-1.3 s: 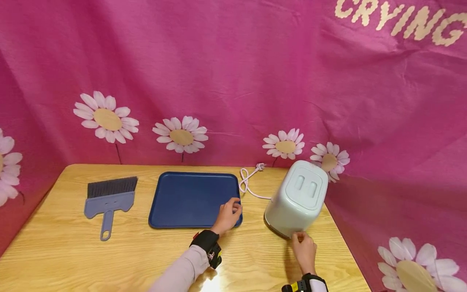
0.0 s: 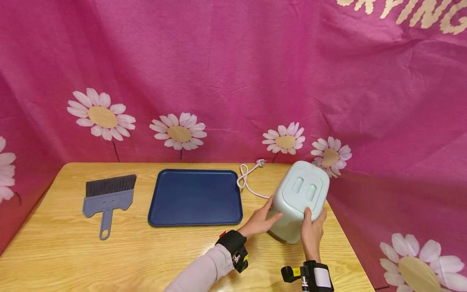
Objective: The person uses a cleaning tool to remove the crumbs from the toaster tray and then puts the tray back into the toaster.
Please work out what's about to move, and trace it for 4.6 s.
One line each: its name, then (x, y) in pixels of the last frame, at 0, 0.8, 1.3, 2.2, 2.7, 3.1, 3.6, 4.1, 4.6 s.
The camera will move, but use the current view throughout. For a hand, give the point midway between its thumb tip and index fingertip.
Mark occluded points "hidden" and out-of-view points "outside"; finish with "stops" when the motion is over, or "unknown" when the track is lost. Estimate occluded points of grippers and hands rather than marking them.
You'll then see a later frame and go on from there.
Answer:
mint green toaster: (298, 202) (294, 211) stops
left hand: (278, 202) (272, 211) (269, 240) (272, 244) stops
right hand: (317, 203) (313, 212) (305, 209) (296, 208) stops

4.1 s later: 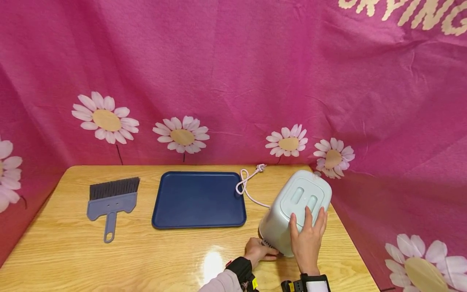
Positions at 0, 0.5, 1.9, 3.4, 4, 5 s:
metal crumb tray with grey handle: (269, 244) (269, 245) (268, 255) (258, 262) (251, 263) (234, 258)
left hand: (277, 246) (275, 246) (265, 257) (247, 269) (237, 273) (219, 267)

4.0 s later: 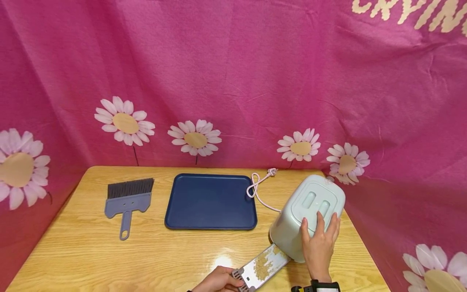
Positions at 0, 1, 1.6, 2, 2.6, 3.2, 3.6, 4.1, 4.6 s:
metal crumb tray with grey handle: (262, 267) (244, 261) (223, 237) (209, 224) (201, 212) (212, 205) (217, 203) (221, 205) (222, 204)
left hand: (247, 276) (229, 269) (213, 249) (200, 238) (196, 228) (210, 221) (219, 220) (222, 222) (224, 224)
right hand: (311, 214) (311, 214) (310, 214) (311, 213) (274, 213) (234, 221) (228, 220) (223, 222) (227, 221)

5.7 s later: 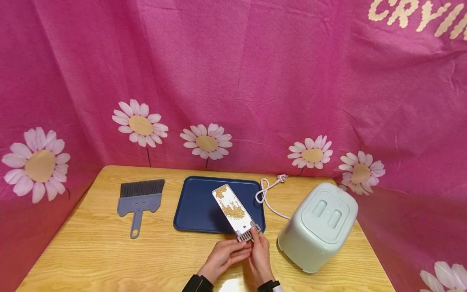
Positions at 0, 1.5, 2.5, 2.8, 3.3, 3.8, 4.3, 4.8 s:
metal crumb tray with grey handle: (235, 212) (249, 223) (242, 216) (244, 214) (254, 210) (251, 207) (246, 203) (247, 202)
grey-blue hand brush: (139, 202) (141, 203) (167, 195) (193, 200) (221, 202) (216, 201) (209, 198) (204, 196)
left hand: (247, 238) (150, 216) (152, 204) (180, 200) (206, 197) (202, 196) (195, 195) (191, 194)
right hand: (254, 221) (275, 222) (269, 210) (267, 208) (262, 204) (261, 200) (265, 199) (269, 198)

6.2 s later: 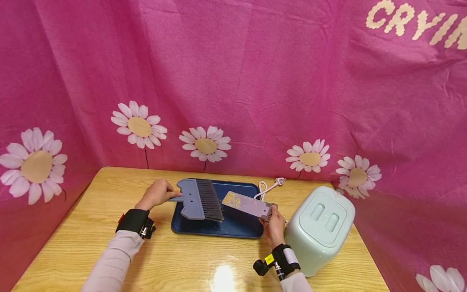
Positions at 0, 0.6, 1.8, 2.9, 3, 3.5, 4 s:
grey-blue hand brush: (193, 199) (197, 193) (213, 203) (202, 199) (202, 199) (198, 198) (194, 199)
left hand: (182, 196) (185, 192) (199, 198) (189, 195) (189, 195) (185, 193) (183, 195)

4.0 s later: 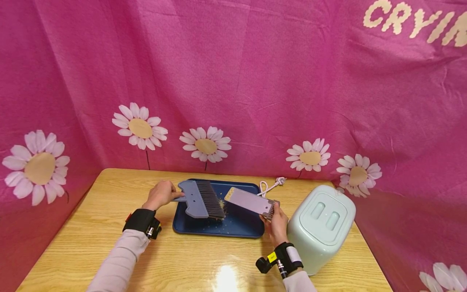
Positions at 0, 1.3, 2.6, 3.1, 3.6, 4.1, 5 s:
grey-blue hand brush: (195, 199) (220, 204) (203, 198) (198, 199) (198, 198) (222, 211) (210, 206)
left hand: (183, 195) (208, 198) (190, 194) (186, 194) (185, 194) (208, 202) (197, 200)

